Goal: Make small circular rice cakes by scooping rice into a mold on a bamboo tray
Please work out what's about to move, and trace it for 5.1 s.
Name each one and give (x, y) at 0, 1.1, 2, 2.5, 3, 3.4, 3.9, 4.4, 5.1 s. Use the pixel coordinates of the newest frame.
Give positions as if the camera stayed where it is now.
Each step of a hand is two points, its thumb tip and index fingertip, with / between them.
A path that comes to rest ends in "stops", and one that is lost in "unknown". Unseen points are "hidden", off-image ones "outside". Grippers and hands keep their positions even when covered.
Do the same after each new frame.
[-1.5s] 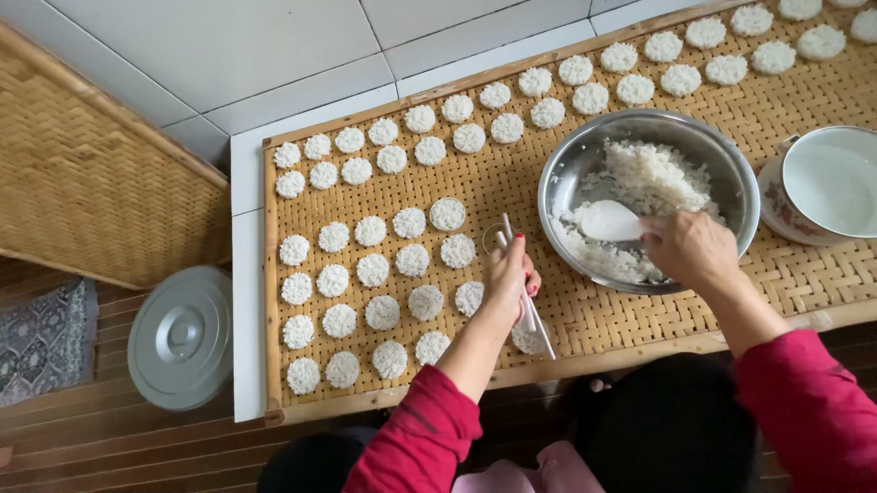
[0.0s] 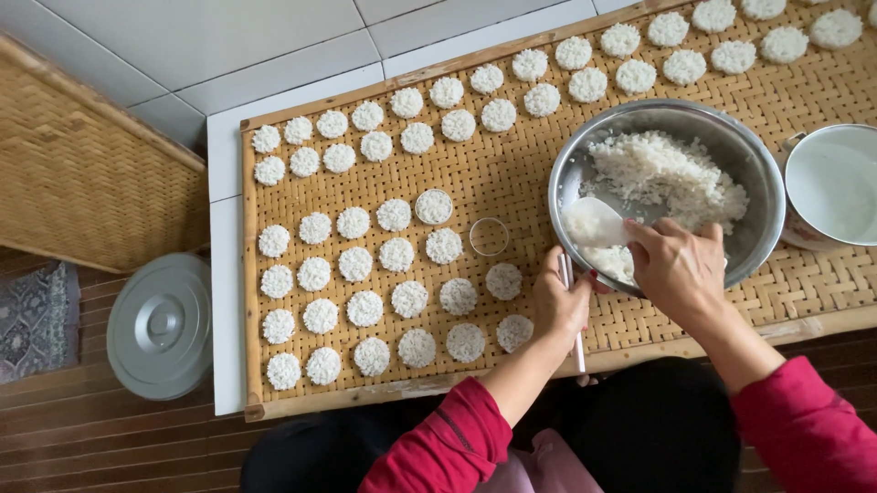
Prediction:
white plastic rice paddle: (612, 227) (607, 230) (524, 234) (573, 220) (632, 239) (651, 247) stops
white chopstick: (574, 312) (461, 364) (344, 397) (350, 381) (403, 323) (489, 305) (519, 268) (520, 270) (483, 300)
white chopstick: (567, 304) (459, 383) (341, 416) (348, 417) (388, 374) (424, 348) (407, 305) (420, 281) (459, 329)
left hand: (584, 275)/(565, 245) (455, 321)/(473, 336) (315, 372)/(337, 379) (317, 367)/(336, 373) (371, 312)/(391, 319) (412, 293)/(445, 311) (380, 296)/(417, 302) (414, 277)/(437, 284) (481, 307)/(484, 280)
right hand: (638, 237)/(630, 223) (640, 262)/(628, 237) (545, 279)/(528, 240) (596, 264)/(578, 230) (603, 254)/(589, 237) (506, 301)/(490, 289) (534, 275)/(527, 268) (534, 279)/(525, 273) (484, 321)/(481, 306)

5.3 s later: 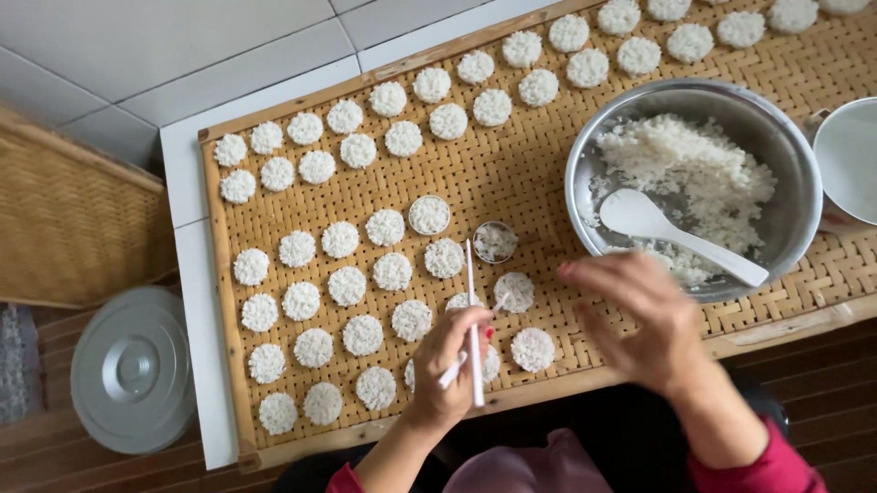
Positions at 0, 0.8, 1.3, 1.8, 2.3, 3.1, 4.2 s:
white plastic rice paddle: (674, 234) (652, 233) (658, 254) (630, 227) (541, 234) (635, 203) (680, 234)
white chopstick: (474, 323) (456, 313) (456, 311) (456, 309) (437, 312) (436, 304) (461, 339)
white chopstick: (467, 349) (466, 329) (465, 327) (464, 326) (446, 329) (442, 328) (452, 311)
left hand: (485, 327)/(491, 313) (469, 321)/(476, 305) (468, 320)/(476, 302) (471, 316)/(474, 297) (447, 314)/(454, 292) (450, 315)/(452, 296) (451, 315)/(470, 303)
right hand: (577, 301)/(568, 270) (702, 243)/(676, 226) (715, 269)/(696, 252) (686, 256)/(674, 237) (568, 269)/(564, 244) (659, 246)/(662, 215) (534, 295)/(527, 281)

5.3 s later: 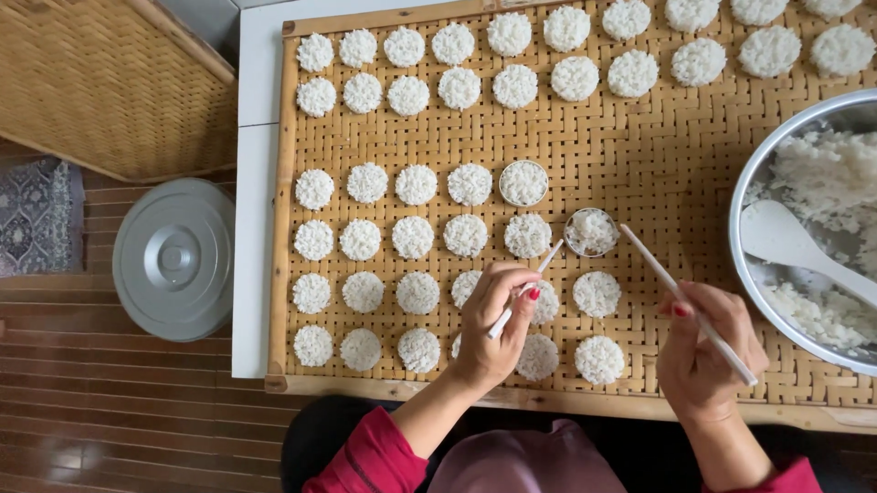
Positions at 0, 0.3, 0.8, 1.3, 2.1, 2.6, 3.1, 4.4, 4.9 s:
white chopstick: (688, 304) (640, 298) (619, 289) (617, 293) (626, 303) (639, 304) (635, 300) (641, 291) (642, 288)
right hand: (682, 296)/(691, 287) (635, 297)/(635, 286) (612, 288)/(613, 281) (612, 296)/(614, 286) (619, 297)/(617, 290) (638, 303)/(634, 296) (627, 296)/(626, 292) (633, 290)/(632, 281) (639, 291)/(635, 281)

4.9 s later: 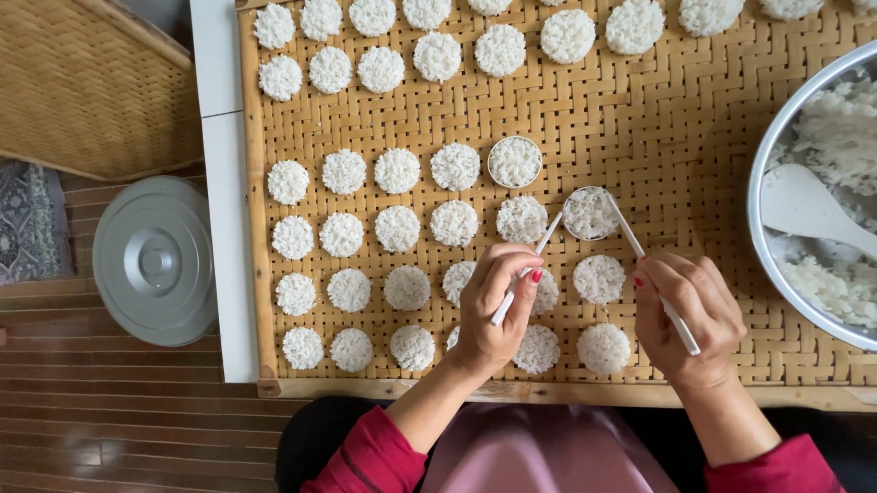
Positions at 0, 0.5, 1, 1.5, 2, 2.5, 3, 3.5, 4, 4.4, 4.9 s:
white chopstick: (651, 273) (635, 268) (646, 268) (622, 270) (629, 272) (641, 280) (665, 287) (680, 286) (659, 286) (668, 294) (663, 288)
right hand: (647, 275)/(642, 266) (630, 267)/(628, 258) (639, 265)/(636, 259) (615, 269)/(613, 259) (622, 271)/(619, 263) (633, 277)/(631, 267) (656, 277)/(647, 279) (675, 280)/(666, 276) (646, 283)/(640, 270) (657, 284)/(648, 281) (653, 278)/(647, 274)

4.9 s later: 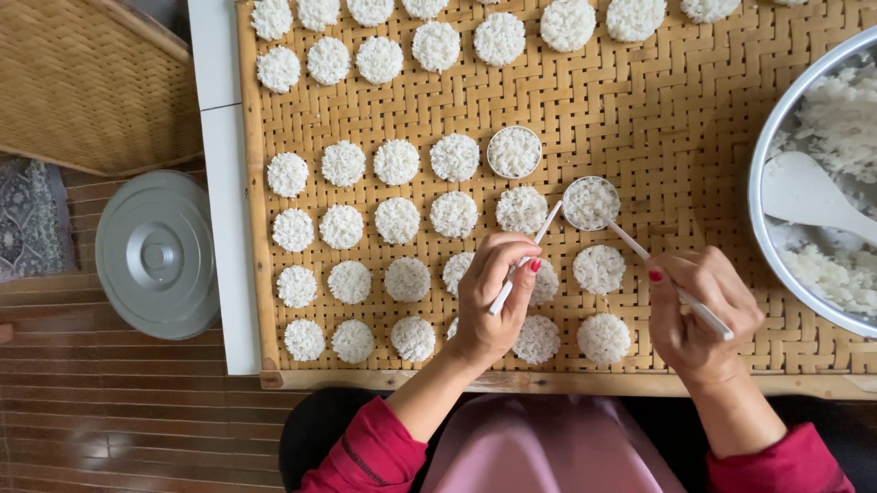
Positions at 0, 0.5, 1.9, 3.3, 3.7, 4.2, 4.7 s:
white chopstick: (669, 278) (683, 275) (667, 256) (661, 261) (666, 274) (669, 279) (658, 283)
right hand: (659, 268)/(652, 264) (679, 266)/(671, 262) (659, 252)/(655, 245) (656, 260)/(650, 249) (659, 266)/(653, 263) (660, 268)/(654, 268) (652, 277)/(645, 280)

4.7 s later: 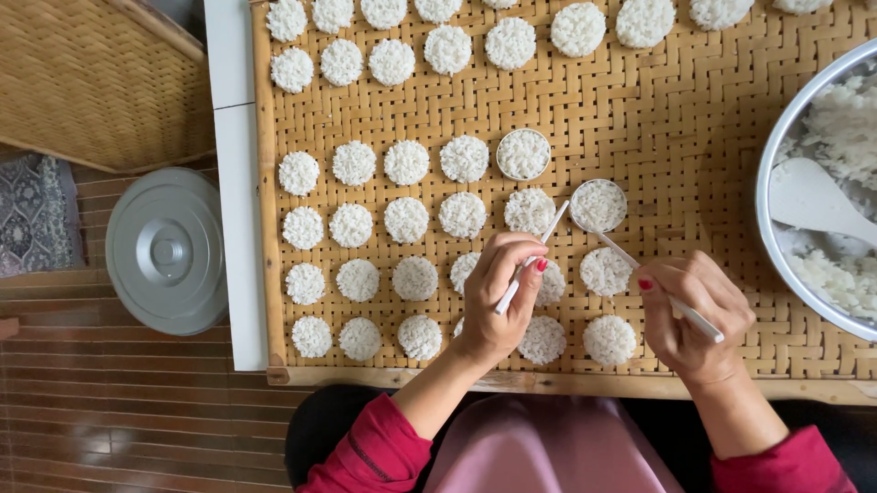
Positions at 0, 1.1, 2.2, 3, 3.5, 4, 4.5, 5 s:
white chopstick: (659, 283) (669, 282) (679, 261) (713, 268) (554, 296) (371, 245) (361, 245) (359, 243)
white chopstick: (533, 256) (532, 258) (531, 257) (533, 282) (507, 303) (292, 220) (282, 221) (282, 222)
left hand: (542, 264)/(546, 249) (541, 263)/(545, 250) (542, 263)/(544, 252) (541, 278)/(551, 254) (547, 291)/(559, 280) (313, 217)/(344, 206) (304, 217)/(333, 203) (304, 217)/(332, 207)
right hand: (654, 278)/(646, 280) (658, 269)/(654, 275) (675, 253)/(670, 253) (710, 260)/(722, 256) (615, 314)/(605, 268) (568, 151)/(526, 101) (561, 148)/(531, 98) (563, 147)/(519, 100)

